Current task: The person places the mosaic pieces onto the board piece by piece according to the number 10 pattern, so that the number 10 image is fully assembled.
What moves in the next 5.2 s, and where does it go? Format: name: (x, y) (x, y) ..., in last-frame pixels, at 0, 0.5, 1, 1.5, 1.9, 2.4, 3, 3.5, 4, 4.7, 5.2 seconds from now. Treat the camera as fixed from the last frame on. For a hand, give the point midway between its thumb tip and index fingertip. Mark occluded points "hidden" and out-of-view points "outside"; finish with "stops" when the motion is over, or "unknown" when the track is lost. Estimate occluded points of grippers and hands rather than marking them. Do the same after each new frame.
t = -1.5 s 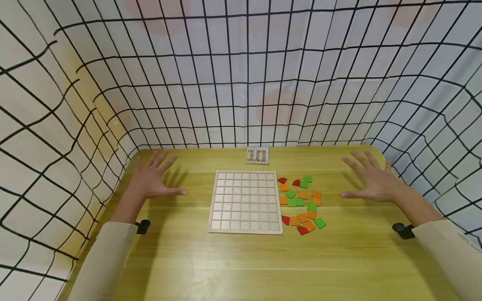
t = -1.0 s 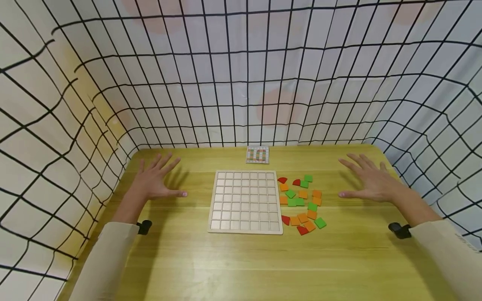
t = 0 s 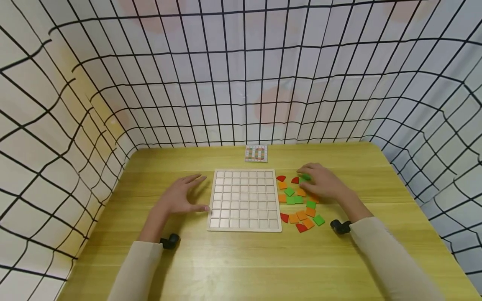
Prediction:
red quarter-circle tile: (295, 180) (295, 180) (293, 179) (292, 180) (287, 178) (270, 178) (261, 179) stops
left hand: (211, 192) (216, 201) (215, 205) (216, 206) unknown
right hand: (301, 178) (294, 180) (294, 181) (294, 181) (289, 180) (272, 181) (263, 181) (262, 181) (280, 179) (315, 185) (324, 188)

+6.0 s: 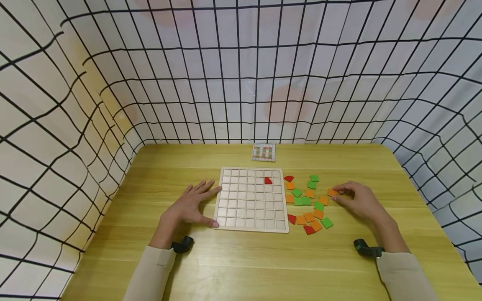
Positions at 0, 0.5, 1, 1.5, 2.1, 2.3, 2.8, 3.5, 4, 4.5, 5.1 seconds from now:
orange square tile: (332, 192) (328, 189) (307, 183) (280, 179) (264, 179) (264, 179) (260, 180) stops
right hand: (335, 193) (331, 189) (310, 184) (283, 182) (266, 180) (266, 180) (263, 180) (277, 175) (293, 177) (301, 177) (300, 178)

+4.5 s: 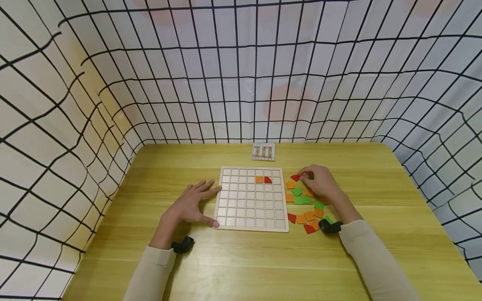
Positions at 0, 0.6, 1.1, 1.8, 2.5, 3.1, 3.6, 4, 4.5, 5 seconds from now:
red quarter-circle tile: (295, 177) (296, 176) (295, 177) (280, 174) (257, 176) (251, 178) stops
right hand: (301, 177) (300, 177) (301, 178) (283, 176) (261, 176) (256, 179) (255, 180) (263, 178) (287, 177) (313, 178)

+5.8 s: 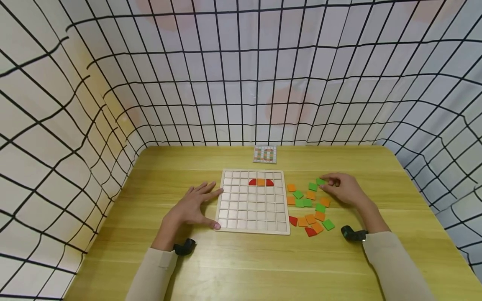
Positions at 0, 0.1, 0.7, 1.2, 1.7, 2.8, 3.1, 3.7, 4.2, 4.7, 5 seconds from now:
green square tile: (320, 181) (320, 181) (318, 182) (297, 184) (278, 187) (270, 189) stops
red quarter-circle tile: (310, 232) (310, 232) (310, 232) (310, 232) (310, 232) (310, 232) (314, 230) (329, 230) stops
orange square tile: (317, 227) (317, 227) (317, 227) (317, 227) (317, 227) (320, 226) (320, 226) (326, 222) stops
right hand: (322, 182) (323, 182) (320, 183) (299, 186) (280, 188) (274, 189) (285, 187) (309, 185) (318, 186) (319, 188) (316, 184)

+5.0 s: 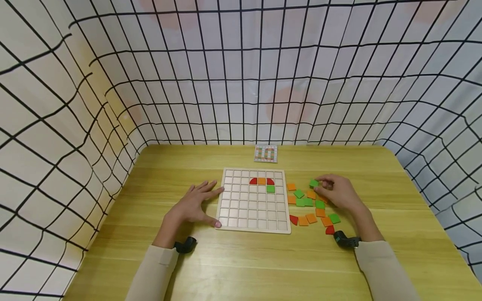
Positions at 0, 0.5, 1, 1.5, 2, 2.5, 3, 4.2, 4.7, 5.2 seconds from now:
green square tile: (314, 183) (293, 181) (270, 184) (256, 187) stops
right hand: (317, 184) (296, 182) (273, 185) (259, 187) (256, 187) (257, 187) (274, 185) (326, 197) stops

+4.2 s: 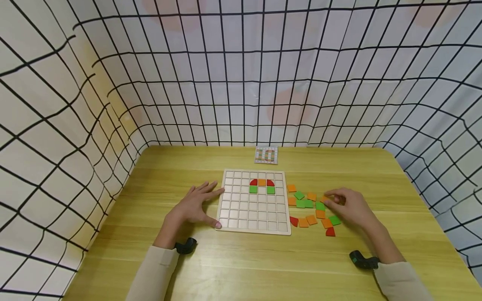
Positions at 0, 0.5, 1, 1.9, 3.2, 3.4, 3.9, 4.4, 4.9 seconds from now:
orange square tile: (325, 200) (326, 199) (326, 200) (299, 193) (272, 199) stops
right hand: (326, 198) (328, 198) (329, 201) (302, 194) (275, 199) (275, 198) (286, 195) (306, 193) (314, 193)

